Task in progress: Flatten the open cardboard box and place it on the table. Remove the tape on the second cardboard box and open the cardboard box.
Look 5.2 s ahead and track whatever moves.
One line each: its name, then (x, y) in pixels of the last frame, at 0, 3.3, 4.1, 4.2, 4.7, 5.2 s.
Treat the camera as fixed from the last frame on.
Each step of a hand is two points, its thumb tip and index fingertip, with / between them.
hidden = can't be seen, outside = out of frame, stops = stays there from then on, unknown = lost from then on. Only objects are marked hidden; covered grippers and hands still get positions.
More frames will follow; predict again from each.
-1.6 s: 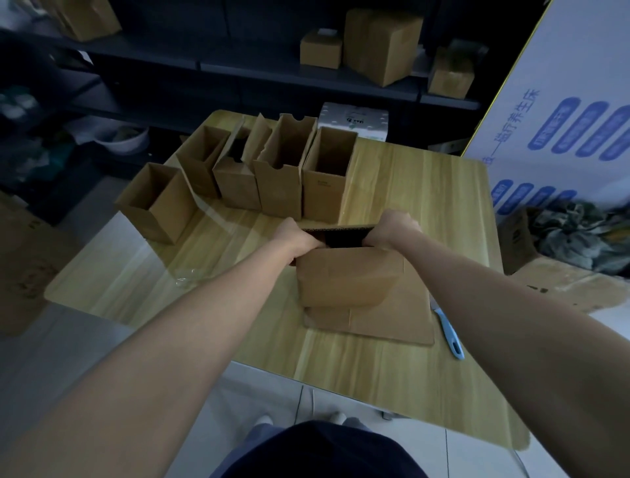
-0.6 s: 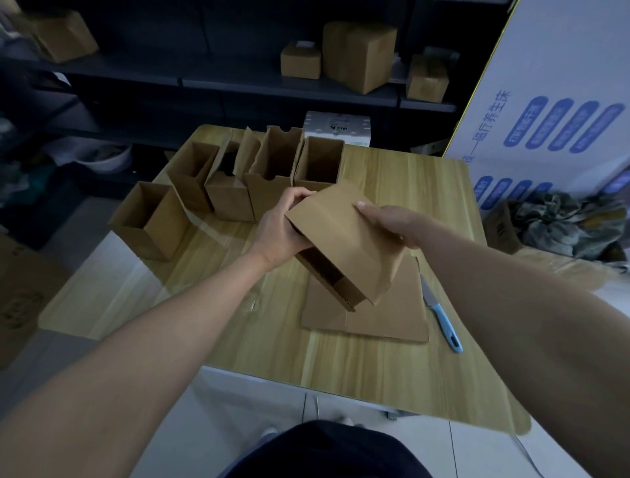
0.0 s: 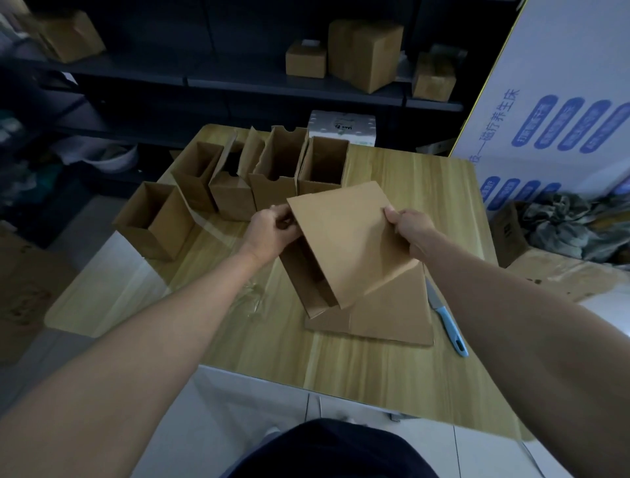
brown cardboard box: (346, 246) (376, 289) (381, 278) (378, 287) stops
brown cardboard box with small print: (323, 166) (323, 166) (323, 166) (323, 166) (322, 169) (353, 145)
left hand: (303, 224)/(304, 208) (336, 276)/(329, 266) (341, 268)/(326, 265) (332, 248)/(324, 244) (292, 183)/(299, 179) (327, 185)/(309, 149)
right hand: (382, 204)/(387, 217) (414, 279)/(410, 277) (410, 246)/(414, 252) (392, 227)/(397, 231) (318, 190)/(324, 178) (393, 125)/(389, 132)

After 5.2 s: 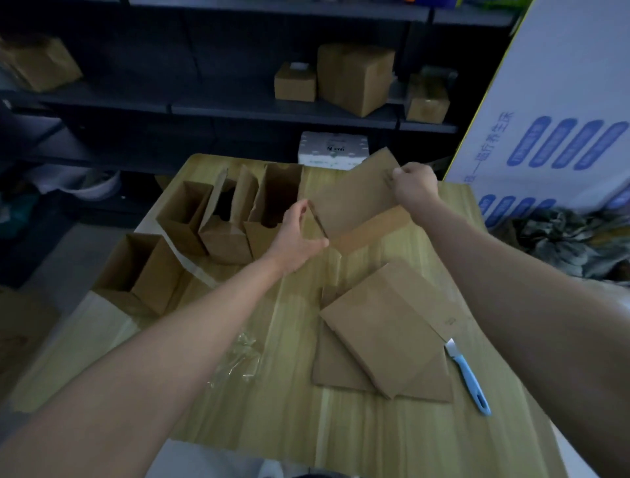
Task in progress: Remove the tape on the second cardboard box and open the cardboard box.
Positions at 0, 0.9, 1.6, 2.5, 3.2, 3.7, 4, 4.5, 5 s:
brown cardboard box with small print: (359, 201) (338, 274) (334, 283) (351, 286) (336, 285) stops
left hand: (331, 240)/(308, 198) (306, 281)/(297, 265) (305, 283)/(295, 274) (320, 270)/(318, 256) (310, 288)/(304, 288) (308, 288)/(301, 290) (313, 289)/(302, 291) (311, 291)/(302, 290) (295, 277)/(294, 266)
right hand: (399, 171)/(393, 177) (358, 230)/(353, 241) (352, 240)/(347, 249) (385, 246)/(380, 254) (356, 244)/(357, 253) (355, 245)/(354, 252) (354, 246)/(355, 253) (355, 246)/(355, 253) (367, 250)/(367, 259)

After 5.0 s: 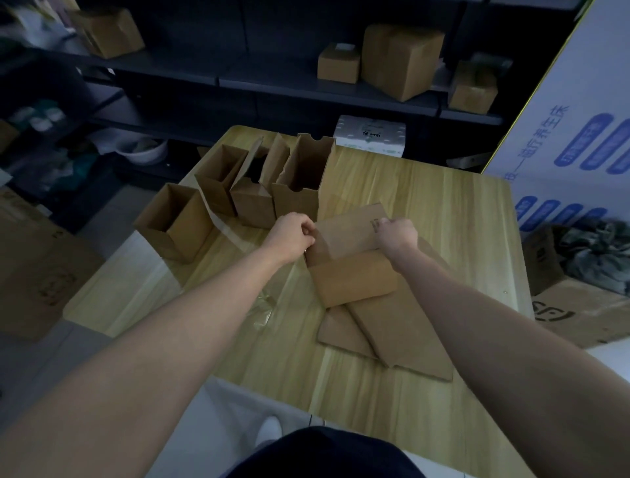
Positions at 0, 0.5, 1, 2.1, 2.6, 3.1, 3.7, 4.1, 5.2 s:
left hand: (313, 236)/(313, 226) (309, 235)/(307, 228) (303, 240)/(301, 243) (324, 244)/(319, 241) (314, 241)/(317, 229) (312, 239)/(317, 232) (313, 238)/(319, 228) (316, 234)/(317, 233) (308, 229)/(312, 236)
right hand: (386, 219)/(385, 230) (388, 216)/(389, 227) (377, 211)/(379, 221) (373, 210)/(377, 218) (373, 214)/(376, 223) (372, 213)/(375, 223) (374, 213)/(374, 224) stops

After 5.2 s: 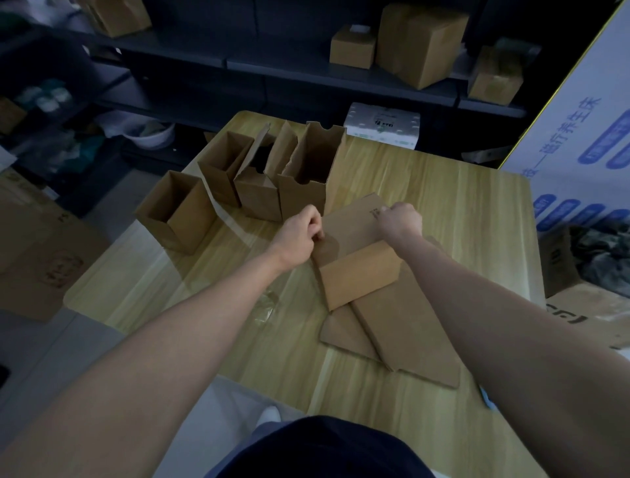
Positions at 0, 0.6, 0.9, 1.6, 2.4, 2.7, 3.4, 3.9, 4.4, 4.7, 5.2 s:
brown cardboard box with small print: (356, 252) (361, 252) (365, 243) (337, 258) (372, 260) (369, 262) (373, 261) (328, 256) (311, 258) (315, 258) (333, 255)
strip of clear tape: hidden hidden (324, 222) (326, 203) (340, 238) (311, 234) (207, 255) (252, 281) (259, 287) (245, 280) (257, 295)
left hand: (313, 225)/(317, 232) (331, 228)/(332, 234) (305, 206)/(309, 207) (319, 190)/(328, 183) (342, 246)/(326, 255) (301, 237)/(295, 243) (196, 265)/(181, 252) (223, 271)/(232, 274) (241, 287)/(237, 270) (223, 266)/(231, 261) (282, 229)/(281, 248)
right hand: (388, 208)/(386, 220) (394, 210)/(398, 219) (410, 212)/(412, 215) (326, 253)/(321, 175) (363, 275)/(354, 211) (362, 267)/(354, 211) (380, 272)/(367, 212) (329, 263)/(317, 196) (308, 263)/(305, 198) (314, 262)/(323, 199) (339, 255)/(352, 199)

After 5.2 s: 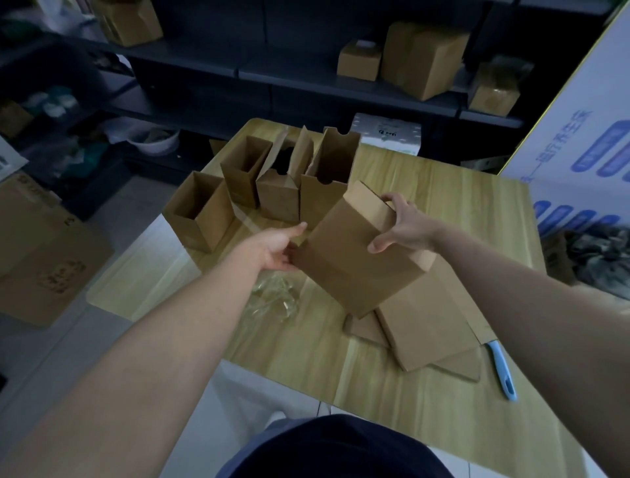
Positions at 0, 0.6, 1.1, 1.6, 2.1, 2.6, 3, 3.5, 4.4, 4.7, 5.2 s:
brown cardboard box with small print: (359, 249) (371, 251) (366, 241) (383, 250) (393, 248) (416, 244) (421, 237) (423, 252) (439, 252) (418, 255) (425, 220)
left hand: (311, 225)/(306, 244) (335, 232)/(336, 229) (342, 228)/(340, 208) (343, 227)/(348, 222) (349, 215)/(349, 212) (379, 220)/(380, 219) (386, 237)/(387, 228) (379, 256)/(384, 241) (406, 247)/(413, 234) (392, 208)/(386, 206) (387, 212)/(384, 197)
right hand: (368, 248)/(377, 197) (406, 212)/(402, 223) (404, 206)/(426, 188) (423, 219)/(449, 184) (435, 203)/(432, 216) (458, 224)/(465, 227) (463, 234)/(463, 234) (450, 223)/(452, 232) (464, 219)/(473, 232) (453, 212)/(458, 213) (459, 204)/(451, 218)

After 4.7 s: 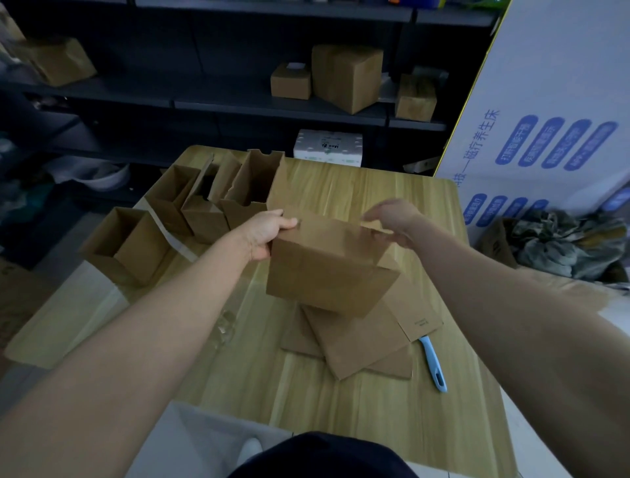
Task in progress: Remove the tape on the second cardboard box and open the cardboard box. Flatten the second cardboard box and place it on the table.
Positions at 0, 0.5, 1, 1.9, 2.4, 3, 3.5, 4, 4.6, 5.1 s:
brown cardboard box with small print: (330, 264) (327, 230) (334, 235) (359, 280) (344, 321) stops
cardboard box with notched edges: (254, 185) (254, 185) (254, 185) (254, 185) (254, 185) (249, 198) (248, 188) (287, 193) (285, 239) hidden
left hand: (298, 222)/(298, 220) (293, 227)/(290, 213) (295, 209)/(299, 222) (323, 274)/(308, 256) (311, 262)/(313, 251) (203, 218)/(214, 214) (220, 216)/(204, 186) (258, 212)/(253, 163) (255, 234)/(249, 232) unknown
right hand: (357, 219)/(366, 219) (356, 212)/(357, 225) (365, 224)/(376, 216) (399, 285)/(405, 287) (391, 272)/(390, 278) (241, 203)/(243, 186) (268, 154)/(272, 157) (326, 154)/(320, 156) (310, 200)/(315, 203) unknown

